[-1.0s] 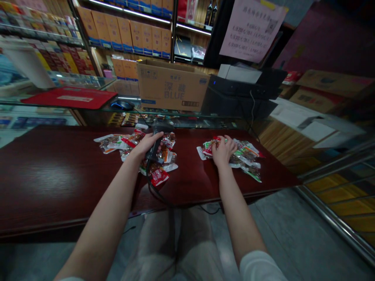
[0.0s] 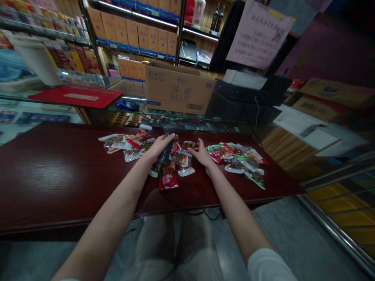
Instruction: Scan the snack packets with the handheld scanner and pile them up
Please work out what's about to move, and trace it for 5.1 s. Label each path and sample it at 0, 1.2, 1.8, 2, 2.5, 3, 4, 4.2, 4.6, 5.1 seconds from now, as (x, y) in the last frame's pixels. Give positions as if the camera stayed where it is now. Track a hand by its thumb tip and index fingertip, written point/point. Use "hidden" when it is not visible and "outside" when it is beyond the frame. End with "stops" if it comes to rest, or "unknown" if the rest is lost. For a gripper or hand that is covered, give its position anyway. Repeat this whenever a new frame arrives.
black handheld barcode scanner: (168, 145) (181, 147) (169, 147) (164, 142) (163, 142) (179, 148) (157, 145) (161, 149) (166, 150) (164, 143)
clear brown snack packet: (188, 147) (208, 134) (221, 142) (215, 143) (214, 144) hidden hidden hidden hidden hidden
clear white-edged snack packet: (183, 159) (183, 159) (183, 159) (183, 159) (188, 152) (202, 135) (206, 142) stops
clear snack packet with white end: hidden (187, 161) (187, 161) (187, 161) (187, 161) (187, 161) (187, 161) (185, 160) (186, 152) (191, 144)
left hand: (177, 133)/(174, 141) (191, 142)/(186, 149) (179, 133)/(175, 142) (172, 131)/(168, 140) (172, 131)/(168, 139) (189, 140)/(184, 149) (165, 140)/(163, 142) (169, 144)/(166, 146) (173, 147)/(171, 149) (173, 142)/(169, 144)
right hand: (188, 148)/(197, 138) (208, 135)/(213, 133) (219, 141)/(226, 133) (209, 139)/(213, 135) (185, 146)/(189, 148) (202, 140)/(206, 134) (206, 141)/(208, 134) (185, 161)/(184, 148) (185, 155)/(184, 147) (189, 150)/(192, 145)

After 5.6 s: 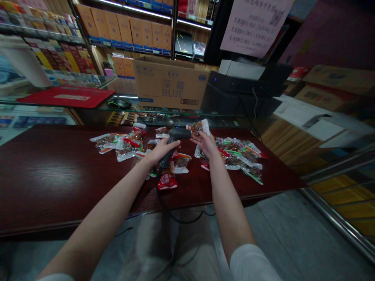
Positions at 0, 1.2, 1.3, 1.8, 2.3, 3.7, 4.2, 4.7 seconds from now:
black handheld barcode scanner: (171, 144) (162, 142) (159, 140) (157, 141) (166, 144) (152, 140) (151, 143) (170, 148)
clear snack packet with white end: (198, 129) (224, 135) (227, 138) (221, 143) (221, 143) hidden hidden hidden
clear snack packet with orange stripe: (180, 162) (180, 162) (180, 162) (178, 162) (202, 136) (214, 141) (206, 145) hidden
red snack packet: (168, 145) (168, 145) (168, 145) (168, 145) (168, 145) (168, 145) (165, 142) (198, 135)
left hand: (182, 141)/(179, 146) (168, 129)/(170, 142) (165, 128)/(168, 140) (162, 128)/(165, 139) (173, 132)/(175, 144) (158, 126)/(159, 136) (159, 127)/(160, 138) (178, 139)/(180, 147)
right hand: (197, 131)/(200, 128) (217, 136)/(226, 134) (220, 138)/(234, 132) (182, 165)/(183, 158) (200, 139)/(205, 133) (207, 137)/(208, 131) (170, 151)/(173, 145) (201, 128)/(198, 129)

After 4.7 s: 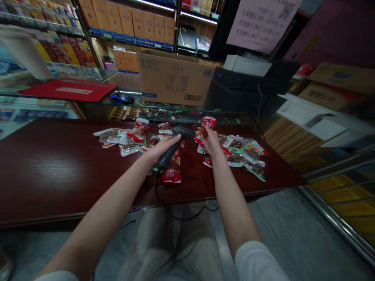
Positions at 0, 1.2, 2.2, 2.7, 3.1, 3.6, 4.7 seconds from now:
black handheld barcode scanner: (175, 144) (159, 140) (153, 136) (167, 139) (172, 140) (171, 140) (147, 135)
red snack packet: (205, 130) (218, 139) stops
clear brown snack packet: hidden (171, 137) (171, 138) (188, 133) (189, 133) (200, 127) hidden
left hand: (183, 134)/(184, 142) (165, 124)/(171, 133) (157, 121)/(162, 128) (173, 126)/(176, 135) (180, 132)/(180, 141) (179, 130)/(179, 140) (149, 116)/(158, 124)
right hand: (205, 124)/(202, 125) (222, 135)/(234, 127) (173, 143)/(178, 130) (188, 137)/(191, 130) (189, 137)/(189, 129) (201, 131)/(205, 119) unknown

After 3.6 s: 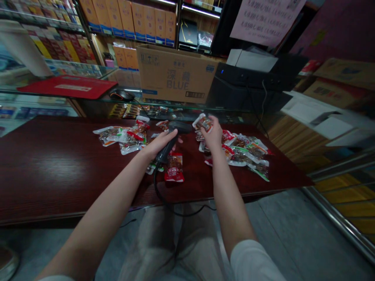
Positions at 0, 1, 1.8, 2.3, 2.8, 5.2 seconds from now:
black handheld barcode scanner: (172, 139) (147, 133) (175, 140) (174, 138) (170, 138) (141, 135)
clear snack packet with red and white trim: (163, 125) hidden (199, 127) (203, 130) (222, 123) (236, 135)
clear snack packet with green stripe: (155, 161) (155, 161) hidden hidden hidden (170, 149)
left hand: (180, 128)/(181, 138) (150, 113)/(159, 122) (185, 130)/(184, 143) (183, 129)/(182, 142) (179, 126)/(181, 139) (153, 125)/(152, 130)

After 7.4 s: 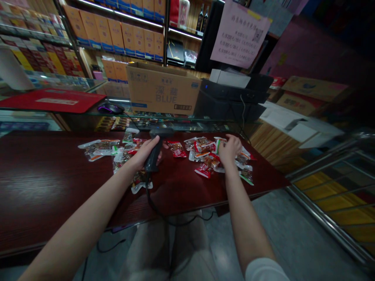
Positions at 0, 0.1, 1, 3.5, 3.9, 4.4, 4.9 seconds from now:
black handheld barcode scanner: (155, 148) (155, 148) (157, 148) hidden (160, 146) (161, 149) (164, 151)
red snack packet: (176, 148) (176, 148) (184, 140) (201, 142) hidden hidden hidden
red snack packet: (137, 146) (137, 146) (137, 146) (169, 148) (193, 139) (194, 135) (197, 142)
right hand: (222, 142)/(225, 136) (200, 141)/(200, 139) (188, 140)/(189, 140) (173, 151)/(176, 146) (198, 138)/(198, 140) (197, 141)/(198, 138) (203, 145)/(202, 147)

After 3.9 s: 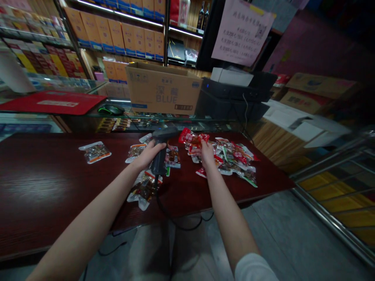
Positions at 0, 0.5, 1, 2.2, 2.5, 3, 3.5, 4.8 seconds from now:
black handheld barcode scanner: (160, 148) (162, 151) (164, 154) (167, 157) (169, 158) (169, 157) (149, 147) (159, 150)
red snack packet: (194, 140) (195, 137) (199, 143) (198, 147) (196, 147) (194, 147) (221, 143) (218, 145)
clear snack packet with printed label: (173, 156) (173, 156) (173, 156) (173, 156) (173, 156) (173, 156) (173, 156) (192, 142)
left hand: (167, 144)/(170, 147) (168, 144)/(172, 150) (170, 147)/(176, 154) (173, 150)/(179, 158) (174, 150)/(179, 161) (173, 149)/(177, 163) (152, 132)/(162, 140) (163, 140)/(166, 151)
right hand: (200, 139)/(199, 141) (199, 142)/(199, 139) (204, 146)/(203, 149) (202, 148)/(200, 143) (200, 150)/(194, 147) (197, 150)/(195, 137) (223, 146)/(221, 140) (196, 137)/(200, 135)

